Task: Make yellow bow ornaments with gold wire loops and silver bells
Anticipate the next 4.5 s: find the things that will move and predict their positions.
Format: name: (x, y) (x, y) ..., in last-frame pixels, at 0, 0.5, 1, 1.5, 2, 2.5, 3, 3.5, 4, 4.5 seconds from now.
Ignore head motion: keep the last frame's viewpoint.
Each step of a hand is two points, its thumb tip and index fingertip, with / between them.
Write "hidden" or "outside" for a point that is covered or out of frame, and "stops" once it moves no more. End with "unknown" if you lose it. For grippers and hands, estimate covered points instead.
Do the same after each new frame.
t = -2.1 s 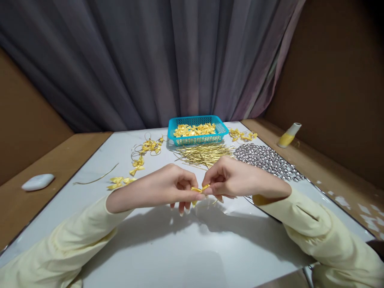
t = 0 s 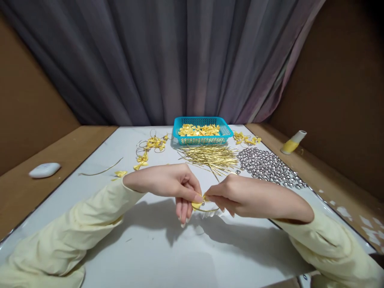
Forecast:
yellow bow ornament with gold wire loop and silver bell: (200, 202) (200, 202) (200, 185) (198, 182) (196, 187) (196, 189) (194, 193) (199, 198) (201, 201) (203, 206)
left hand: (207, 203)/(198, 214) (206, 201)/(198, 213) (205, 184)/(198, 200) (200, 184)/(194, 201) (195, 187)/(184, 204) (194, 189)/(185, 206) (194, 195)/(183, 210) (202, 200)/(186, 214) (203, 202)/(189, 215) (208, 207)/(196, 222)
right hand: (217, 200)/(216, 212) (214, 200)/(217, 210) (208, 187)/(210, 191) (202, 188)/(206, 189) (220, 151)/(224, 159) (210, 206)/(205, 192) (211, 190)/(211, 202) (213, 182)/(208, 196) (219, 189)/(219, 201) (219, 187)/(213, 202)

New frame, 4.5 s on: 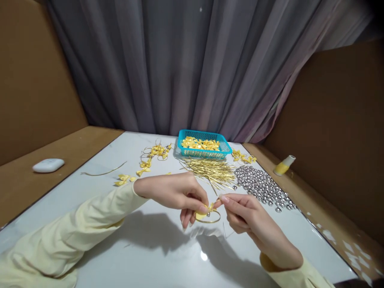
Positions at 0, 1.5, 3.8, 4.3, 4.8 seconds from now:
yellow bow ornament with gold wire loop and silver bell: (206, 211) (218, 203) (211, 197) (213, 200) (214, 203)
left hand: (212, 212)/(200, 225) (219, 204)/(212, 217) (212, 198)/(208, 206) (213, 200)/(210, 209) (214, 203)/(212, 213)
right hand: (222, 196)/(215, 210) (231, 221)/(223, 228) outside unknown

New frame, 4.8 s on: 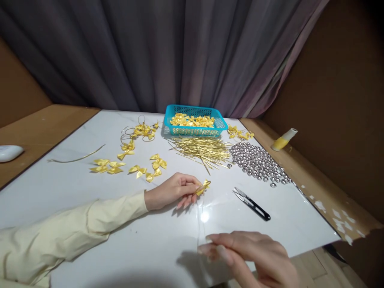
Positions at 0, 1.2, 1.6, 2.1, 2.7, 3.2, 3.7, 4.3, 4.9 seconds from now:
yellow bow ornament with gold wire loop and silver bell: (203, 187) (208, 199) (209, 200) (209, 200) (209, 202) (207, 206) stops
sewing needle with thread: (202, 245) (215, 213) (215, 209) (215, 208) (215, 208) (215, 211) (213, 212) stops
left hand: (203, 187)/(201, 197) (207, 198)/(202, 208) (207, 200)/(201, 208) (208, 200)/(204, 209) (207, 200)/(203, 210) (205, 204)/(201, 211) stops
right hand: (221, 252)/(211, 239) (228, 217)/(222, 218) (227, 218)/(218, 222) (226, 216)/(218, 221) (227, 216)/(218, 223) (228, 220)/(217, 224) (228, 218)/(217, 224) (228, 222)/(217, 227) (230, 228)/(225, 239)

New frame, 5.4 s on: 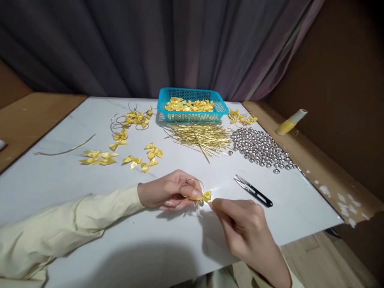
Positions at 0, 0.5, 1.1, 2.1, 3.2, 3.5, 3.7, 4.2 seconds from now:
sewing needle with thread: (208, 203) hidden hidden hidden (214, 207) (214, 209) (213, 208) hidden
left hand: (201, 196)/(194, 201) (203, 202)/(199, 207) (204, 198)/(198, 207) (203, 198)/(200, 206) (202, 202)/(197, 207) (201, 204)/(194, 209) stops
right hand: (224, 214)/(218, 227) (214, 206)/(211, 221) (217, 206)/(213, 220) (219, 206)/(213, 218) (225, 211)/(216, 221) (227, 217)/(227, 235) (222, 212)/(221, 227) (217, 210)/(216, 224)

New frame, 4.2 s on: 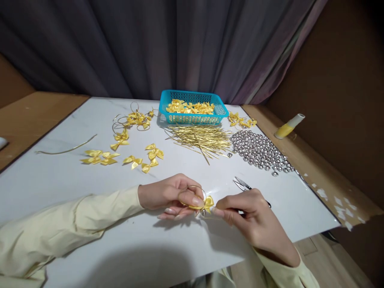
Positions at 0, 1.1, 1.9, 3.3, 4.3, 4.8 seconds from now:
yellow bow ornament with gold wire loop and silver bell: (204, 204) (205, 208) (205, 202) (201, 195) (194, 207) (192, 206)
sewing needle with thread: hidden hidden hidden (224, 194) (212, 200) hidden
left hand: (200, 204)/(197, 208) (208, 205)/(202, 216) (208, 203)/(202, 213) (196, 195)/(189, 206) (183, 209)/(183, 221) (182, 209)/(179, 220)
right hand: (217, 210)/(216, 224) (205, 217)/(202, 226) (208, 211)/(194, 213) (245, 202)/(232, 189) (230, 191)/(224, 210) unknown

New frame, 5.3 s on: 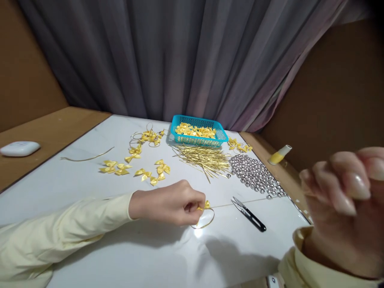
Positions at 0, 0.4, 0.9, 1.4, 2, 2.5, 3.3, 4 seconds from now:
yellow bow ornament with gold wire loop and silver bell: (204, 212) (205, 216) (207, 220) (208, 220) (202, 223) (195, 236) (203, 224) (207, 214)
left hand: (194, 213)/(193, 223) (198, 218)/(198, 228) (206, 221)/(203, 231) (209, 220)/(202, 229) (203, 225)/(195, 230) (197, 243)/(189, 244) (200, 227)/(193, 232) (209, 214)/(201, 228)

